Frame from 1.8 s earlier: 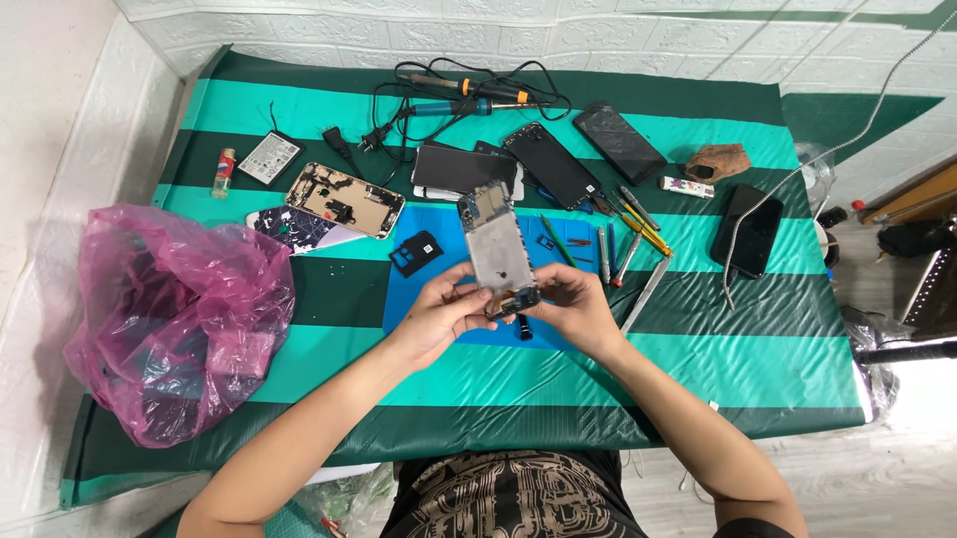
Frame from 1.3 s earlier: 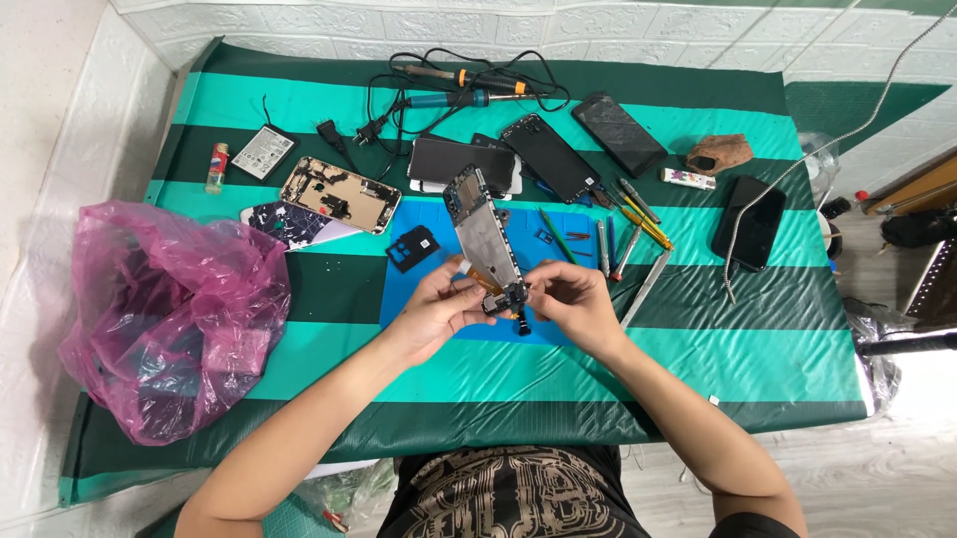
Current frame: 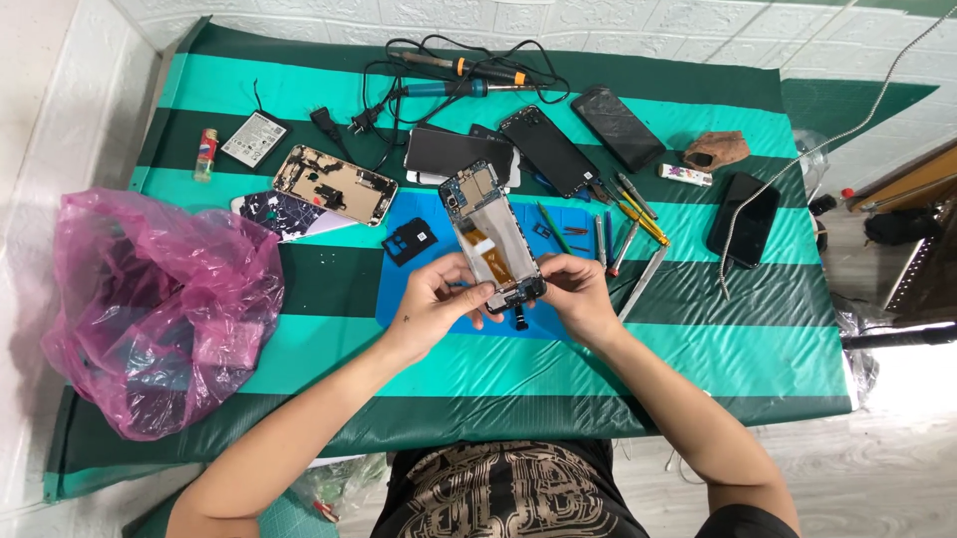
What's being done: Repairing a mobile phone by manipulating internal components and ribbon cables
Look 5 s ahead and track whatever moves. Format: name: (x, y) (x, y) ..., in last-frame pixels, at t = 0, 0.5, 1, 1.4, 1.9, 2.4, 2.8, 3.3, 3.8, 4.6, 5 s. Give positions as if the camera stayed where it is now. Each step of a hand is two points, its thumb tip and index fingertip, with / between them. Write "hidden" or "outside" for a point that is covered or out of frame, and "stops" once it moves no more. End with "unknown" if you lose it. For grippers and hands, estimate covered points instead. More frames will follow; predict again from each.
right hand: (527, 286)/(532, 282) (520, 288)/(528, 288) (513, 289)/(517, 278) (518, 288)/(524, 285) (525, 287)/(532, 285) (526, 289)/(527, 282) (523, 289)/(530, 290) (520, 284)/(524, 288) (527, 281)/(529, 286) (520, 299)/(526, 291) (528, 290)/(545, 264)

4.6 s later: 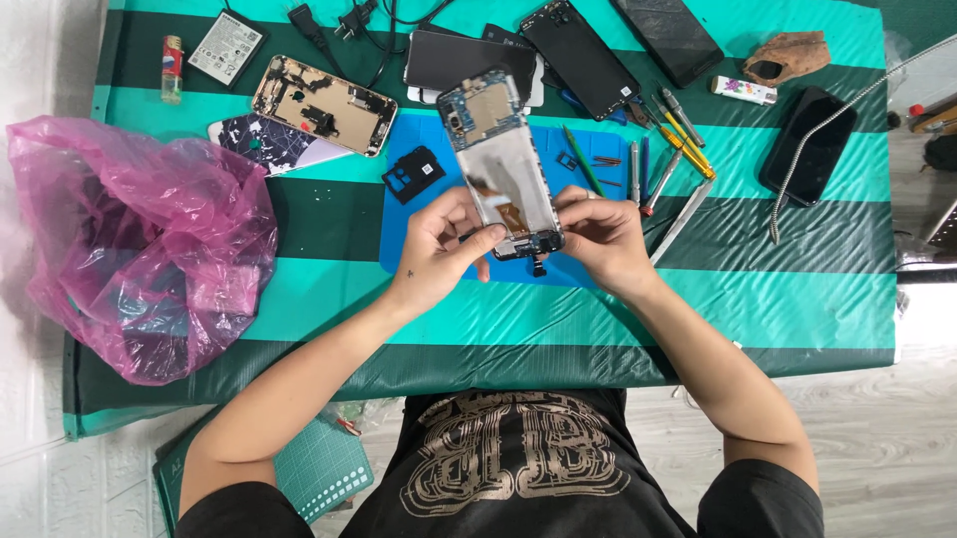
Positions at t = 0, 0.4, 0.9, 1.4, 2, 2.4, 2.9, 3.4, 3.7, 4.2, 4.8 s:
opened phone chassis with orange ribbon cable: (501, 167) (500, 164) (495, 172) (502, 177) (510, 183) (511, 183) (514, 183) (521, 190) stops
left hand: (504, 230)/(501, 206) (502, 227)/(499, 204) (491, 217)/(489, 197) (495, 229)/(494, 206) (498, 229)/(497, 221) (496, 227)/(497, 220) (498, 229)/(498, 222) (505, 238)/(503, 232) (508, 241)/(505, 234) (510, 244)/(504, 235) (511, 256)/(506, 242)
right hand: (539, 244)/(546, 235) (548, 231)/(570, 202) (535, 233)/(539, 202) (537, 241)/(534, 237) (537, 246)/(537, 248) (554, 257)/(536, 252) (548, 257)/(542, 255) (544, 261)/(547, 264) (543, 261)/(548, 271) (550, 261)/(555, 261) (560, 271)/(562, 265)

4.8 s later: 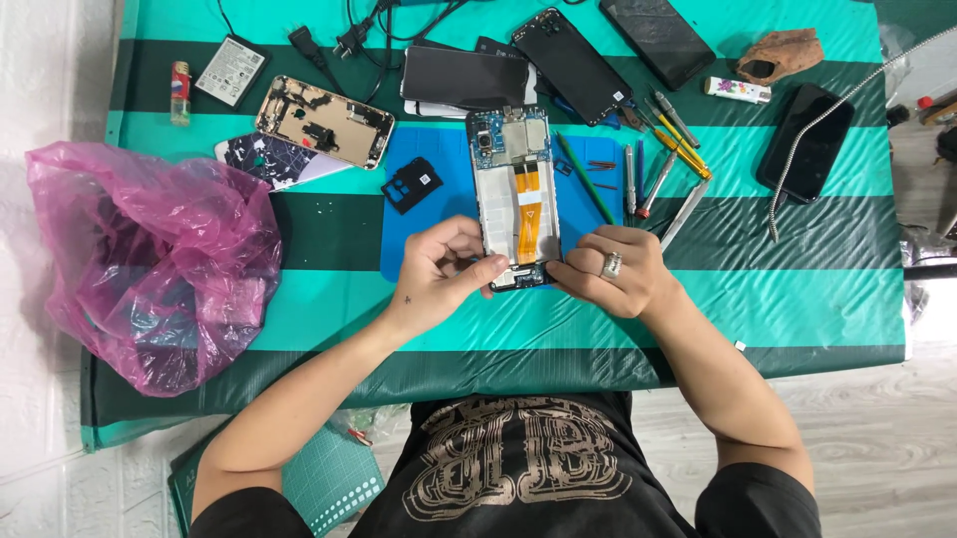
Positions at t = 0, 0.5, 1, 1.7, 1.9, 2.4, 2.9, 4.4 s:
opened phone chassis with orange ribbon cable: (514, 199) (516, 205) (517, 210) (526, 216) (527, 215) (498, 174) (497, 173) (445, 131)
left hand: (506, 262)/(502, 248) (504, 258)/(499, 249) (506, 256)/(503, 247) (510, 261)/(506, 254) (510, 261)/(506, 254) (492, 229)/(490, 217) (497, 233)/(493, 220) (439, 180)/(442, 172)
right hand: (553, 275)/(555, 269) (550, 281)/(553, 268) (546, 282)/(552, 277) (549, 289)/(548, 285) (556, 293)/(546, 283) (570, 233)/(549, 198) (523, 258)/(529, 263) (573, 233)/(575, 222)

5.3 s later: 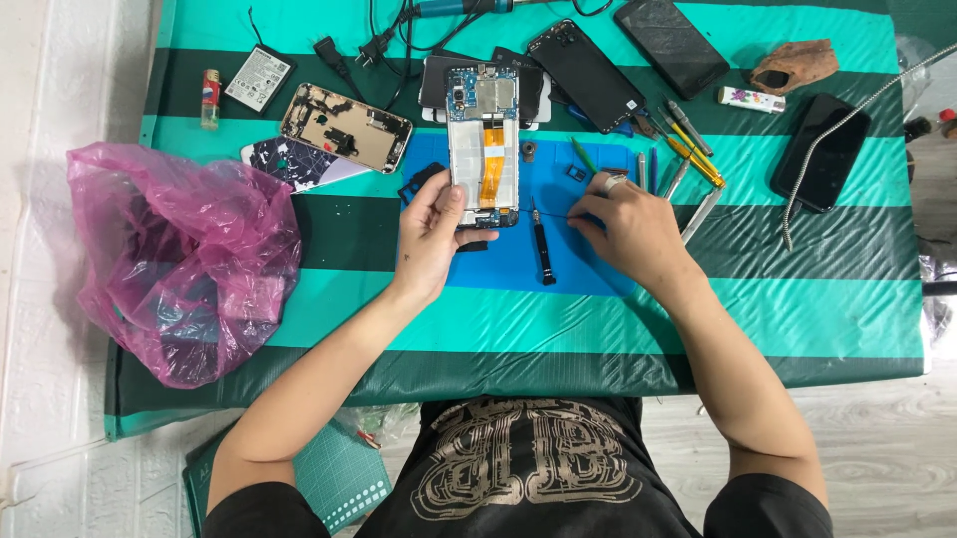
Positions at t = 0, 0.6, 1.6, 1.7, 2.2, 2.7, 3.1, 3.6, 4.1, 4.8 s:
opened phone chassis with orange ribbon cable: (483, 146) (482, 147) (484, 150) (485, 150) (487, 152) (489, 153) (489, 153) (490, 155) (492, 158) (501, 157)
thin black antenna cable: (564, 217) (566, 207) (567, 181) (566, 183) (566, 189) (569, 191) hidden hidden hidden (587, 199)
left hand: (456, 188)/(468, 166) (456, 187)/(466, 166) (459, 189)/(469, 166) (460, 189)/(470, 166) (460, 191)/(471, 171) (462, 192)/(473, 172) (462, 193)/(474, 171) (463, 194)/(474, 173) (464, 195)/(475, 175) (492, 224)/(484, 174)
right hand: (577, 220)/(579, 214) (603, 213)/(599, 191) (604, 218)/(591, 178) (603, 219)/(590, 188) (596, 208)/(586, 183) (601, 214)/(586, 164) (595, 214)/(572, 167) (607, 214)/(587, 164) (592, 226)/(592, 226) (593, 207)/(587, 193)

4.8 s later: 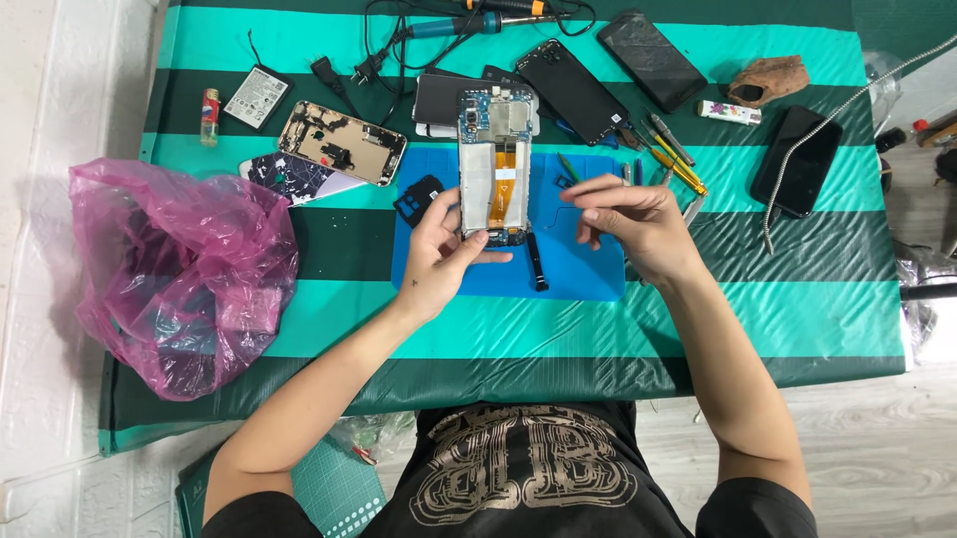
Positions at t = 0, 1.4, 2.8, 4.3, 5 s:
opened phone chassis with orange ribbon cable: (493, 167) (506, 180) (494, 176) (508, 184) (514, 187)
thin black antenna cable: (576, 206) (594, 206) (588, 219) (577, 243) (572, 248)
left hand: (485, 231)/(477, 184) (498, 252)/(467, 177) (496, 253)/(446, 170) (503, 263)/(460, 177) (500, 262)/(467, 181)
right hand: (582, 213)/(575, 200) (566, 236)/(565, 197) (562, 240)/(564, 205) (529, 255)/(531, 235) (529, 259)/(528, 236)

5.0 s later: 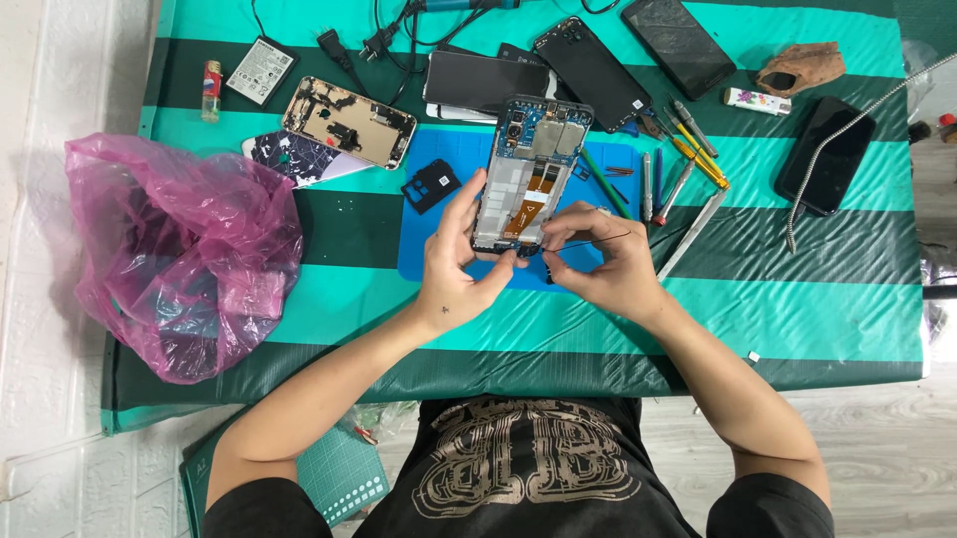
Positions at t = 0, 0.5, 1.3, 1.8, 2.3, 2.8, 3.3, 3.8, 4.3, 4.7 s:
left hand: (511, 254)/(480, 169) (513, 253)/(482, 168) (513, 254)/(482, 172) (509, 254)/(481, 178) (515, 254)/(492, 176) (517, 252)/(496, 180) (515, 258)/(489, 193) stops

